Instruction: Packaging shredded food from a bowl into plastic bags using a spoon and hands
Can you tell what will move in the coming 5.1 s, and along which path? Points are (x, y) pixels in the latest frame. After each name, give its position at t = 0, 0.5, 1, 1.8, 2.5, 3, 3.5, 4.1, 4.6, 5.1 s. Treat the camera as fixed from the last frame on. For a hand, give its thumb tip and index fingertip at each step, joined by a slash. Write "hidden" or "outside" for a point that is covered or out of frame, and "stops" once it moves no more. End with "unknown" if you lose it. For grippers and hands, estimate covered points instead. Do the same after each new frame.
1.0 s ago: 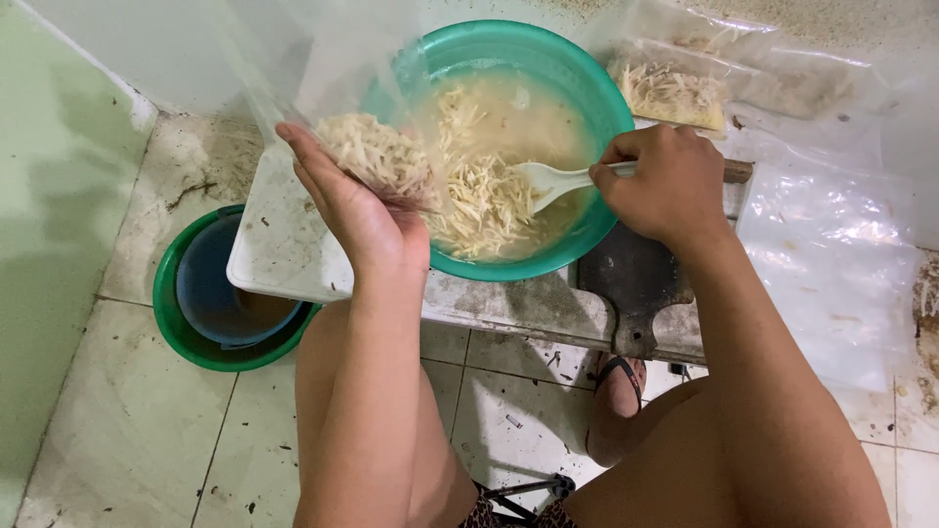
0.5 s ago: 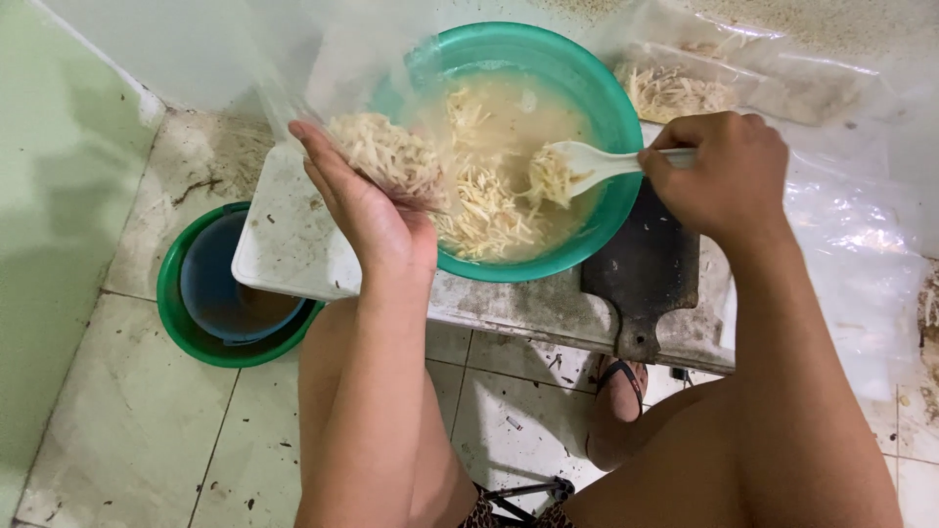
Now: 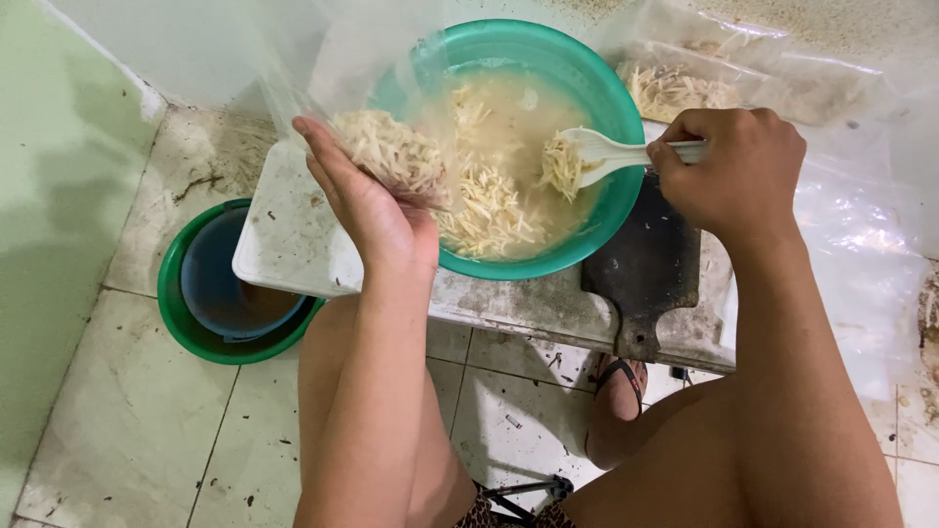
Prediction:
white plastic spoon: (616, 154) (623, 152) (626, 142) (611, 172) (621, 143) (599, 170) (571, 173) (549, 177) (561, 166) (611, 137)
clear plastic bag of shredded food: (376, 122) (376, 123) (377, 123) (378, 124) (376, 125) (376, 125) (378, 125) (382, 124) (369, 116) (372, 143)
left hand: (300, 136)/(303, 128) (303, 136)/(306, 125) (303, 137)/(305, 125) (305, 135)/(309, 123) (304, 138)/(311, 126) (304, 137)/(309, 124) (286, 104)/(297, 149) (286, 107)/(297, 157) (279, 102)/(293, 153) (263, 141)/(272, 158)
right hand: (661, 148)/(666, 150) (670, 149)/(671, 146) (671, 138)/(673, 143) (650, 163)/(658, 161) (665, 139)/(670, 138) (642, 162)/(645, 171) (612, 164)/(613, 163) (589, 171)/(587, 173) (606, 161)/(598, 164) (670, 132)/(654, 127)

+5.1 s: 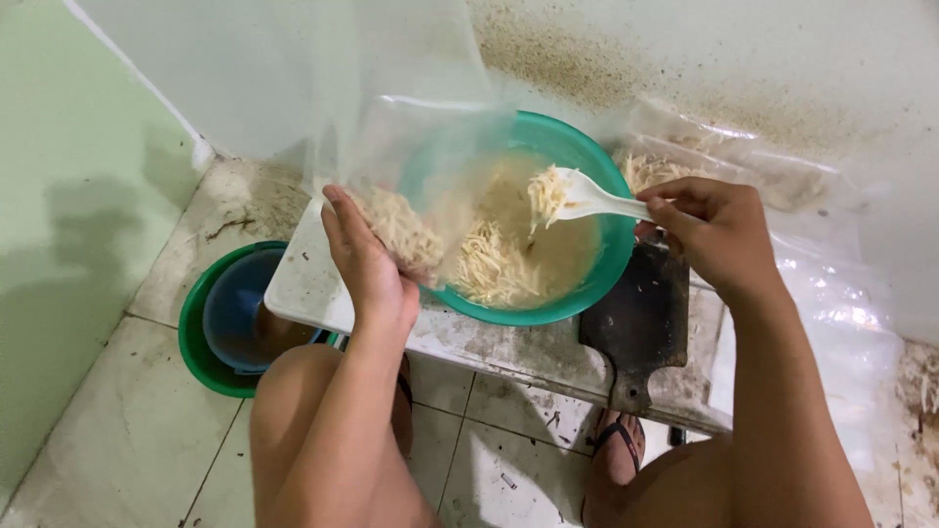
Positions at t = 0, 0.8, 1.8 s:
white plastic spoon: (606, 202) (734, 152) (537, 250)
clear plastic bag of shredded food: (408, 194) (438, 230) (400, 212)
left hand: (328, 185)/(322, 200) (377, 217)/(356, 203) (320, 207)/(298, 207)
right hand: (655, 201)/(642, 196) (858, 129)/(804, 149) (576, 193)/(560, 220)

